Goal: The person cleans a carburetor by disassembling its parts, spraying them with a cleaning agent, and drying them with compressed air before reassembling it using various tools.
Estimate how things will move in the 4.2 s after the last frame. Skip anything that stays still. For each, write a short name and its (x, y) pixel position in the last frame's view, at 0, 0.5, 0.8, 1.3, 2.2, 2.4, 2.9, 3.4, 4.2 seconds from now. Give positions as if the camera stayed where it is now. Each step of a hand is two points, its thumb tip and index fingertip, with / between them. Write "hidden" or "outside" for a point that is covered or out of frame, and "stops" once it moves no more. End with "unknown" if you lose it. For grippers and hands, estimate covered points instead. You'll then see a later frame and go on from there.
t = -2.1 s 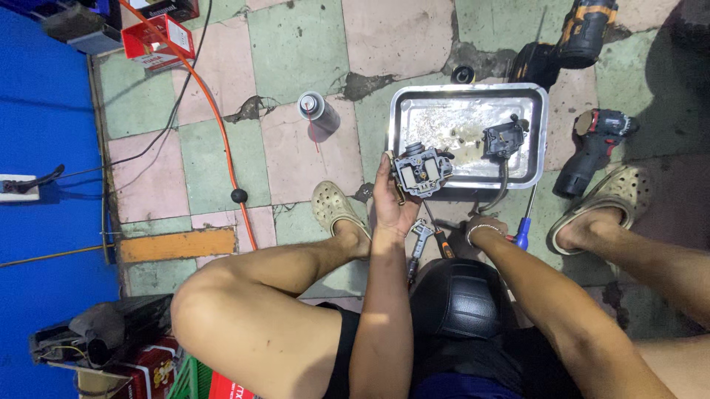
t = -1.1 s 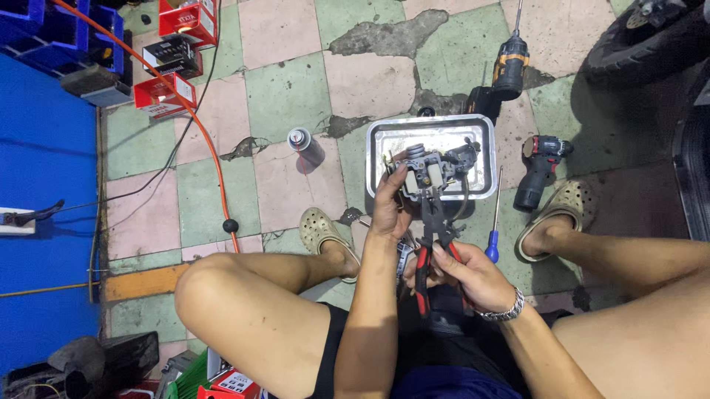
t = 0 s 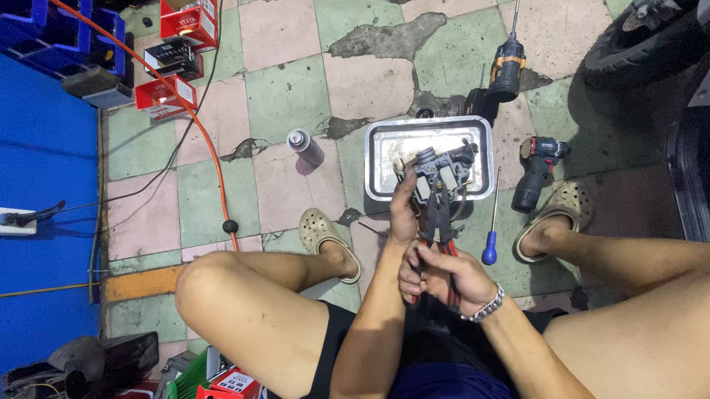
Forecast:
metal carburetor body: (429, 176) (421, 202) (391, 186) (393, 181) (409, 189) (410, 189) (410, 190) (411, 189) (398, 183)
red and black pliers: (438, 233) (436, 255) (451, 240) (451, 244) (451, 249) stops
left hand: (409, 171)/(424, 155) (402, 185)/(416, 177) (380, 167)/(394, 170) (383, 167)/(389, 166) (420, 177)/(400, 171) (422, 178)/(395, 169) (425, 180)/(394, 171) (426, 181)/(399, 174) (406, 173)/(393, 173)
right hand: (424, 243)/(419, 265) (428, 272)/(428, 288) (453, 258)/(460, 262) (435, 226)/(449, 228) (429, 191)/(432, 202) (431, 189)/(432, 204) (426, 194)/(433, 202) (430, 192)/(431, 210) (463, 157)/(478, 157)

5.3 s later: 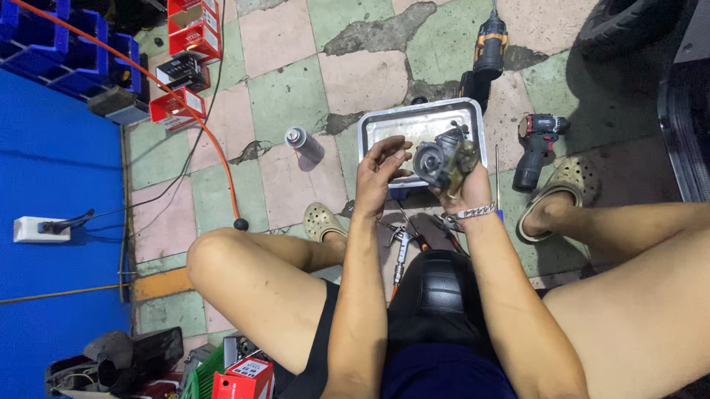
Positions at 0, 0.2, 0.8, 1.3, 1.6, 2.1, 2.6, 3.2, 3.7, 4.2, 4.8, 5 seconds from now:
metal carburetor body: (445, 161) (443, 163) (415, 166) (410, 138) (403, 137) (389, 137) (375, 157) (373, 158) (366, 162) (365, 162) (359, 158) (368, 153)
orange and black impact driver: (488, 51) (488, 51) (488, 51) (491, 54) (497, 59) (549, 1) (478, 239) (487, 259) (445, 265) (458, 268) (443, 246) (457, 234)
left hand: (402, 155)/(403, 139) (402, 154)/(405, 144) (388, 152)/(411, 147) (379, 129)/(415, 124) (377, 126)/(409, 121) (365, 126)/(396, 116) (344, 141)/(370, 136) (350, 150)/(369, 139) (347, 154)/(355, 148) (346, 158)/(354, 143) (340, 155)/(350, 144) (348, 149)/(354, 143)
right hand: (463, 145)/(441, 146) (461, 143)/(439, 146) (478, 133)/(487, 126) (476, 88)/(491, 62) (469, 80)/(479, 76) (512, 29)/outside (483, 221)/(479, 210) (516, 251)/(488, 249) (448, 280)/(450, 261) (457, 281)/(460, 272) (447, 272)/(448, 255) (464, 267)/(461, 248)

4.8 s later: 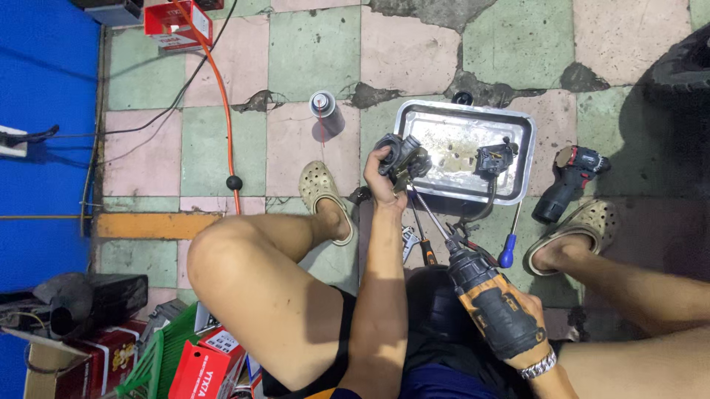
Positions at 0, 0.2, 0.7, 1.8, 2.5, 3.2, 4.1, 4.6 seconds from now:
metal carburetor body: (403, 160) (411, 155) (414, 147) (426, 166) (435, 169) (433, 173) (440, 177) (433, 174)
orange and black impact driver: (494, 300) (503, 282) (528, 255) (523, 240) (516, 284) (504, 293) (518, 290) (516, 294)
left hand: (382, 151)/(396, 141) (389, 144)/(398, 139) (395, 135)/(413, 127) (417, 148)/(439, 142) (420, 149)/(429, 152) (421, 149)/(424, 149) (423, 159)/(431, 165) (415, 163)/(423, 169)
right hand: (476, 315)/(482, 297) (489, 307)/(491, 288) (495, 281)/(498, 264) (500, 266)/(496, 248) (495, 305)/(499, 286) (484, 303)/(492, 279) (492, 306)/(491, 286) (484, 303)/(492, 280)

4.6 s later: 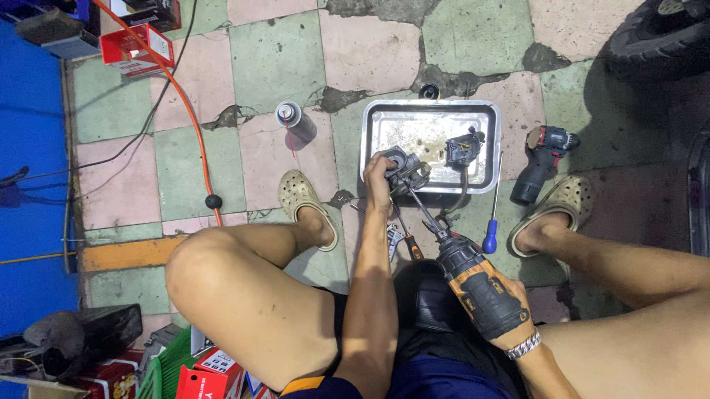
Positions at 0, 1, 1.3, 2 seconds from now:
orange and black impact driver: (481, 286) (482, 270) (480, 269) (493, 266)
left hand: (384, 162)/(393, 168) (384, 149)/(404, 148) (379, 150)/(396, 147) (382, 151)/(391, 149)
right hand: (461, 294)/(467, 272) (470, 285)/(467, 267) (465, 281)/(462, 262) (473, 287)/(468, 267)

